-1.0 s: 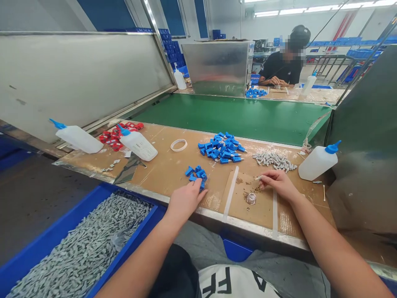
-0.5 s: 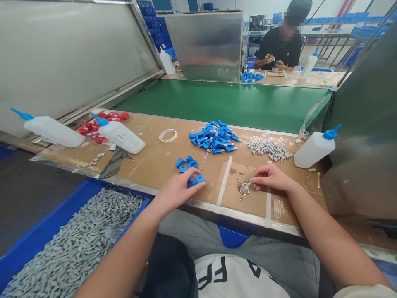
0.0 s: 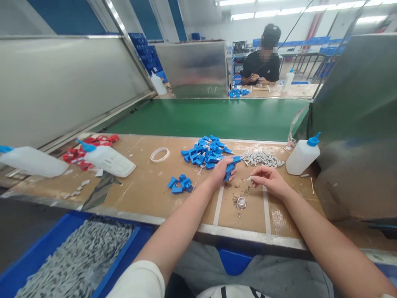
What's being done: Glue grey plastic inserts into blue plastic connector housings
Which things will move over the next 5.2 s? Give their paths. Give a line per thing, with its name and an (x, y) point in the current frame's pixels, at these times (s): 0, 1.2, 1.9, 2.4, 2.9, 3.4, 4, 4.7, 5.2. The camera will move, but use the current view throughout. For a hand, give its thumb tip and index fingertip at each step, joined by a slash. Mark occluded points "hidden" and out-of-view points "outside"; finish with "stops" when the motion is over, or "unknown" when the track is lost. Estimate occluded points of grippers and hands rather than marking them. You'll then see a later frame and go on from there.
small grey plastic insert: (250, 178) (249, 172) (248, 171) (243, 178) (237, 144) hidden hidden hidden hidden
blue plastic connector housing: (236, 160) (242, 173) (241, 170) (236, 179) (231, 143) hidden hidden hidden hidden
small grey plastic insert: hidden hidden hidden hidden hidden hidden (253, 192) (260, 190) (258, 166)
blue plastic connector housing: hidden hidden hidden hidden hidden hidden (243, 154) (248, 164) (250, 166)
left hand: (235, 158)/(233, 165) (240, 174)/(240, 173) (233, 157)/(230, 154) (236, 151)/(234, 159) (206, 142)/(214, 143) (209, 141)/(220, 149) (242, 149)/(244, 154) (249, 158)/(247, 166) (250, 160)/(248, 169)
right hand: (251, 179)/(250, 178) (250, 169)/(249, 174) (249, 171)/(252, 180) (243, 178)/(249, 184) (236, 143)/(239, 149) (241, 152)/(243, 153) (256, 194)/(253, 191) (259, 176)/(261, 185) (258, 164)/(260, 174)

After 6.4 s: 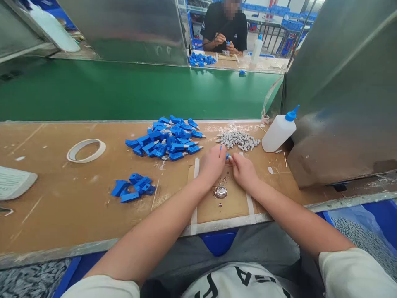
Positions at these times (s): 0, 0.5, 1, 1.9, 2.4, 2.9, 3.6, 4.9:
small grey plastic insert: (231, 158) (214, 137) hidden hidden hidden hidden hidden hidden
blue plastic connector housing: (228, 156) (207, 137) hidden hidden hidden hidden hidden hidden
small grey plastic insert: hidden hidden hidden (233, 185) (223, 193) (233, 159) (235, 157) hidden
blue plastic connector housing: hidden (192, 149) (176, 139) (222, 149) (224, 151) (228, 158) (228, 160) hidden
left hand: (223, 146)/(222, 158) (183, 131)/(183, 132) (178, 124)/(174, 123) (232, 150)/(226, 151) (231, 151)/(226, 155) (229, 161)/(227, 161) (228, 154)/(232, 142) (150, 172)/(145, 172)
right hand: (231, 159)/(233, 167) (216, 138)/(217, 148) (217, 136)/(218, 136) (238, 187)/(232, 186) (238, 198)/(222, 198) (236, 161)/(237, 159) (234, 160)/(238, 168) (227, 161)/(226, 162)

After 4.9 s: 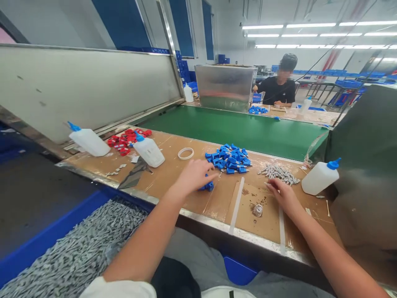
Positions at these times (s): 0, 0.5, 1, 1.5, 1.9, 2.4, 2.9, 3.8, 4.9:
small grey plastic insert: (267, 184) (261, 207) (270, 184) (266, 187) (265, 191) (260, 194) (261, 192) hidden hidden
blue plastic connector housing: hidden (236, 183) (261, 186) (261, 187) (258, 189) (254, 193) (254, 190) (247, 164) hidden
left hand: (219, 174)/(216, 173) (239, 185)/(237, 185) (263, 192)/(259, 189) (263, 193)/(257, 191) (262, 175)/(259, 177) (256, 163)/(267, 174) (256, 164)/(263, 172) (247, 167)/(243, 164) (213, 189)/(213, 189)
right hand: (267, 186)/(266, 186) (275, 215)/(263, 211) (274, 184)/(272, 187) (267, 189)/(265, 190) (266, 191)/(265, 195) (262, 193)/(262, 201) (261, 191)/(262, 198) (261, 174)/(259, 175) (267, 206)/(266, 204)

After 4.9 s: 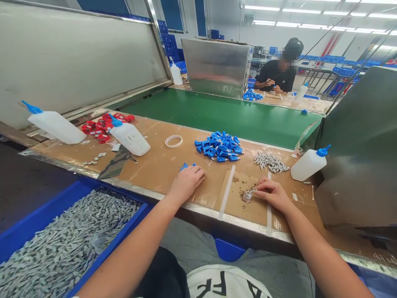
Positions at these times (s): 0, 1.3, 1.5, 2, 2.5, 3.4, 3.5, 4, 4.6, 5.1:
small grey plastic insert: (251, 191) (264, 174) (258, 176) (256, 176) (259, 176) (259, 176) hidden hidden hidden hidden
blue plastic connector housing: hidden (248, 173) (247, 173) (249, 173) (252, 174) (254, 174) (251, 172) (209, 143) hidden hidden
left hand: (202, 178)/(203, 178) (252, 165)/(248, 173) (252, 166)/(247, 173) (253, 165)/(249, 173) (254, 152)/(257, 154) (260, 163)/(259, 167) (260, 173)/(255, 173) (212, 146)/(212, 143) (193, 174)/(190, 170) (200, 169)/(198, 167)
right hand: (255, 193)/(254, 192) (266, 177)/(263, 177) (264, 180)/(260, 179) (259, 179)/(254, 178) (262, 176)/(260, 185) (260, 177)/(258, 185) (261, 176)/(258, 182) (261, 171)/(261, 170) (263, 168)/(259, 168) (260, 168)/(255, 170)

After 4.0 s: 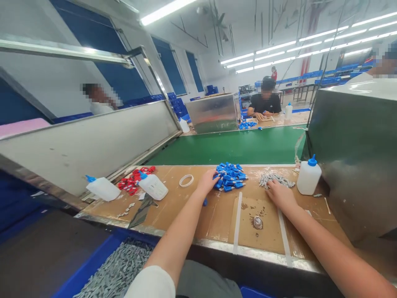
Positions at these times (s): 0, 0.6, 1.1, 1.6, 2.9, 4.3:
small grey plastic insert: hidden hidden (262, 190) (262, 195) (267, 187) (256, 201)
blue plastic connector housing: hidden hidden hidden (240, 172) (260, 191) (250, 202)
left hand: (220, 177)/(219, 175) (207, 208)/(204, 205) (212, 202)/(210, 200) (239, 168)/(241, 170) (262, 193)/(264, 189) (242, 174)/(250, 178)
right hand: (269, 192)/(269, 191) (270, 189)/(268, 189) (264, 189)/(262, 192) (264, 194)/(263, 195) (269, 185)/(271, 190) (257, 201)/(263, 207)

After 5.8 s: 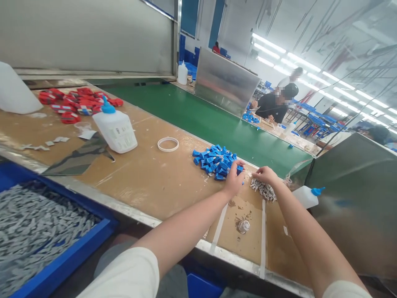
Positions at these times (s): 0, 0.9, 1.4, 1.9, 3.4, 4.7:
small grey plastic insert: hidden (263, 206) (249, 225) (266, 200) (246, 208) hidden
blue plastic connector housing: hidden (252, 182) (254, 182) (256, 191) (239, 206) hidden
blue plastic connector housing: hidden (245, 194) (245, 196) hidden (249, 192) (237, 167)
right hand: (254, 174)/(258, 177) (267, 209)/(259, 207) (258, 233)/(251, 226) (270, 202)/(265, 209) (247, 209)/(247, 216) (252, 180)/(254, 181)

